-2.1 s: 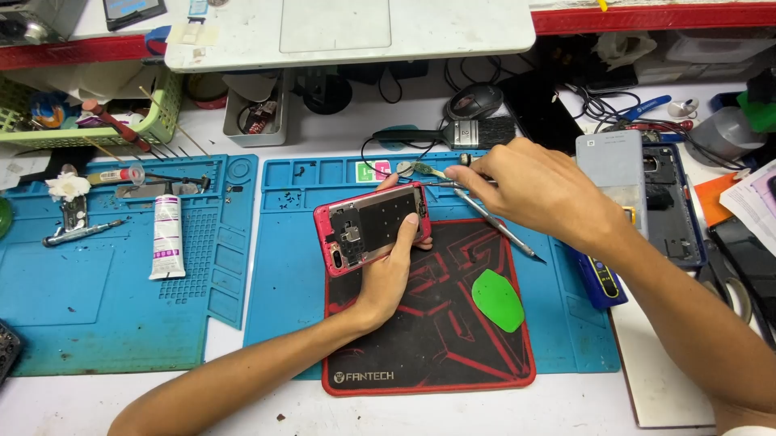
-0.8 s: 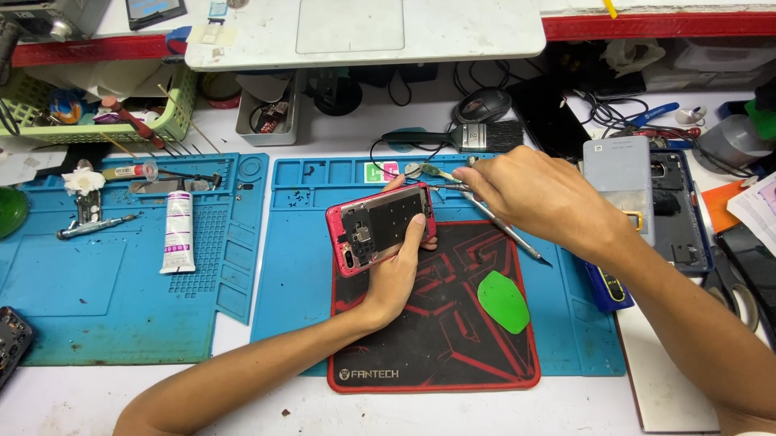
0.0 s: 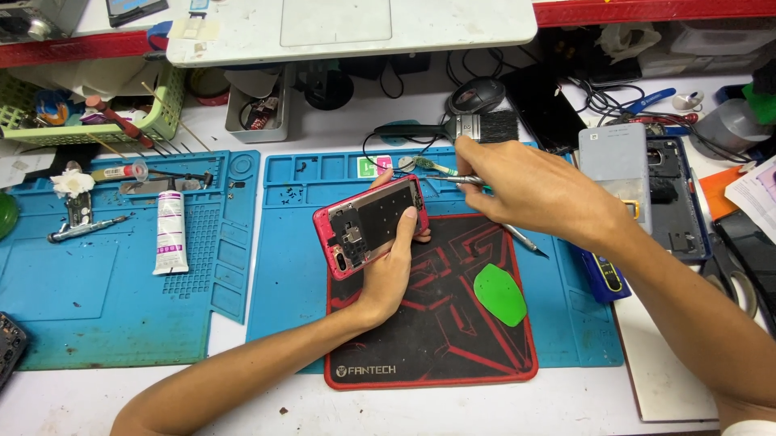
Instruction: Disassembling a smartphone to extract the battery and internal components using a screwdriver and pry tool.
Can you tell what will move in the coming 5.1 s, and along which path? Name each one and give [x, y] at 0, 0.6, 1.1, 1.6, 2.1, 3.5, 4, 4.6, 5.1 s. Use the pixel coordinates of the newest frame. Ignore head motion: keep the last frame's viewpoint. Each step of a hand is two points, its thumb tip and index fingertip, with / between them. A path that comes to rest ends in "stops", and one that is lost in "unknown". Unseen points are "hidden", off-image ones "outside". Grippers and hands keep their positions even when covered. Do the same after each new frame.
silver precision screwdriver with black cap: [470, 180] hidden hidden [467, 203] [467, 198] [468, 206] [449, 169] hidden hidden
left hand: [412, 204]/[401, 172] [400, 217]/[379, 188] [397, 212]/[376, 184] [397, 208]/[399, 192] [398, 208]/[407, 196] [400, 206]/[421, 229] [398, 206]/[417, 217] [396, 209]/[416, 221] [397, 206]/[412, 204]
right hand: [474, 188]/[462, 168] [443, 191]/[434, 185] [455, 178]/[453, 170] [469, 212]/[453, 191] [458, 201]/[454, 200] [456, 221]/[451, 179] [443, 175]/[439, 158] [440, 194]/[430, 186] [471, 183]/[455, 174]

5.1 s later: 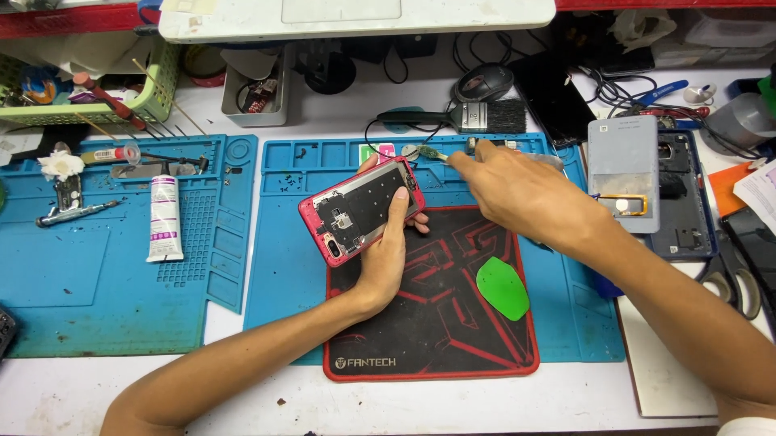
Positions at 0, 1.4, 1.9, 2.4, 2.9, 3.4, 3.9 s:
left hand: [401, 197]/[416, 196] [402, 196]/[424, 224] [401, 196]/[422, 225] [400, 196]/[423, 229] [401, 197]/[426, 231] [401, 197]/[425, 230] [402, 196]/[422, 223]
right hand: [478, 176]/[461, 165] [468, 215]/[472, 214] [449, 209]/[470, 202] [465, 216]/[470, 210] [454, 216]/[461, 208] [472, 222]/[458, 204] [451, 184]/[441, 180]

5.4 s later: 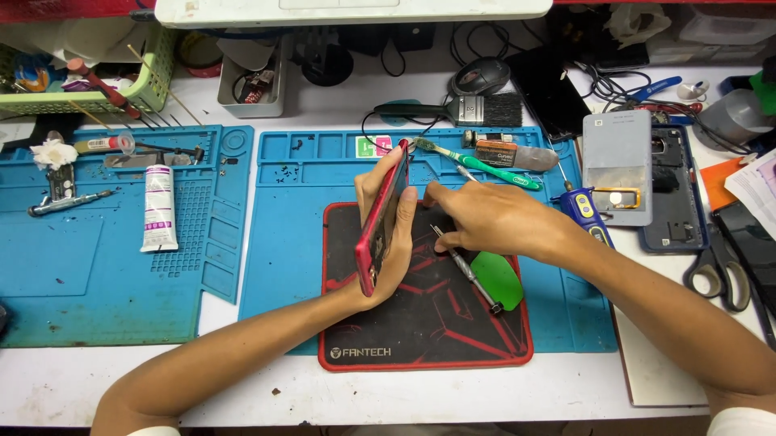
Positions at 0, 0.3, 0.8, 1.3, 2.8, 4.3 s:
red smartphone: [382, 218] [401, 212] [412, 171] [386, 185] [388, 187] [394, 201]
left hand: [408, 187]/[395, 144] [420, 188]/[411, 149] [357, 155]/[328, 108] [397, 178]/[378, 148] [371, 182]/[374, 155] [433, 210]/[382, 155]
right hand: [439, 243]/[428, 187] [445, 213]/[434, 244] [431, 234]/[420, 199] [433, 238]/[408, 218] [430, 223]/[416, 214] [438, 204]/[423, 178]

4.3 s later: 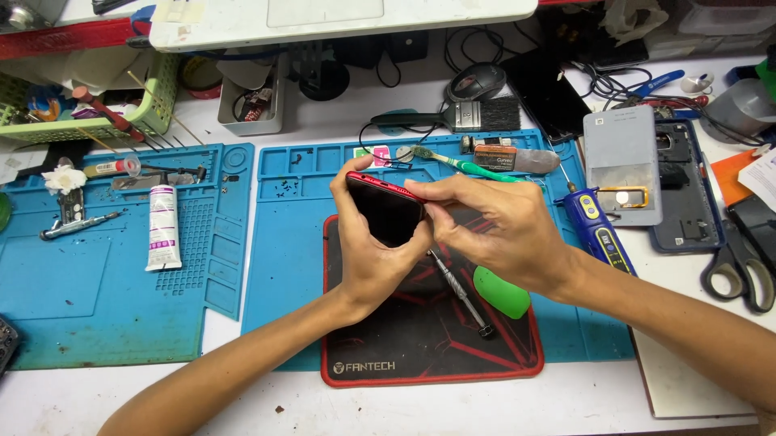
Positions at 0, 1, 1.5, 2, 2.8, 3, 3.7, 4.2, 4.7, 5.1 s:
red smartphone: [388, 208] [395, 216] [405, 218] [398, 221] [410, 229] [424, 214] [372, 191] [385, 198] [405, 205] [391, 206]
left hand: [428, 216]/[373, 162] [445, 229]/[387, 166] [450, 231]/[410, 181] [448, 238]/[426, 196] [455, 250]/[447, 207] [464, 237]/[432, 198] [388, 163]/[325, 115] [381, 184]/[358, 121] [433, 232]/[394, 135] [416, 209]/[365, 124]
right hand: [432, 209]/[415, 184] [446, 230]/[399, 175] [453, 203]/[420, 191] [454, 224]/[452, 230] [482, 250]/[475, 259] [476, 225]/[459, 227] [416, 235]/[398, 216] [414, 200]/[403, 177] [438, 177]/[417, 147] [420, 184]/[403, 149]

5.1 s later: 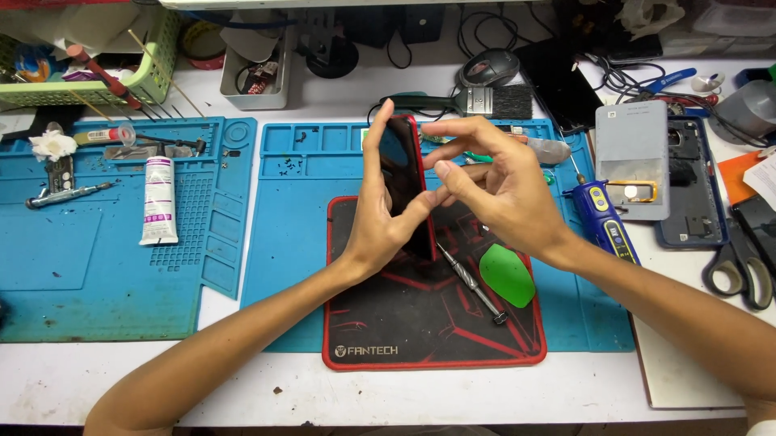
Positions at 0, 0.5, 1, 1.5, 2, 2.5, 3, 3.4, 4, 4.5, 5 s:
red smartphone: [406, 184] [382, 175] [380, 176] [380, 178] [383, 175] [384, 176] [406, 152] [410, 159] [411, 160] [416, 163] [425, 168]
left hand: [433, 188]/[385, 96] [391, 161]/[325, 96] [396, 164]/[324, 96] [395, 170]/[324, 107] [389, 171]/[344, 112] [384, 170]/[351, 107] [414, 172]/[369, 110] [423, 181]/[370, 107] [448, 197]/[364, 108] [451, 205]/[386, 119] [455, 213]/[391, 126]
right hand: [439, 162]/[422, 124] [425, 237]/[386, 182] [428, 242]/[398, 192] [430, 238]/[399, 191] [417, 238]/[392, 196] [402, 256]/[396, 172] [427, 213]/[408, 151] [439, 215]/[415, 154] [447, 183]/[424, 132] [450, 193]/[442, 102] [461, 171]/[442, 124]

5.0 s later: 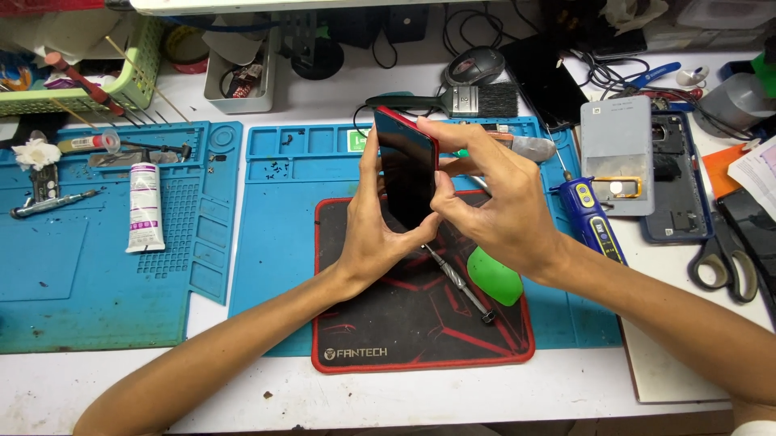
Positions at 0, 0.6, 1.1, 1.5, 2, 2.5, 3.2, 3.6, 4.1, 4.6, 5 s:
red smartphone: [407, 168] [407, 169] [408, 182] [389, 162] [385, 170] [391, 167] [396, 169] [402, 167] [403, 171] [407, 174] [412, 172]
left hand: [440, 213]/[373, 127] [435, 212]/[368, 130] [424, 204]/[381, 144] [412, 188]/[363, 118] [403, 193]/[338, 122] [412, 194]/[342, 118] [416, 199]/[356, 119] [431, 208]/[357, 115] [434, 217]/[376, 136] stops
right hand: [443, 171]/[421, 124] [451, 153]/[440, 141] [448, 184]/[457, 183] [422, 236]/[389, 163] [417, 237]/[385, 158] [432, 226]/[391, 162] [452, 221]/[406, 166] [430, 175]/[407, 122] [440, 184]/[408, 129] [448, 159]/[428, 137] [445, 161]/[432, 147]

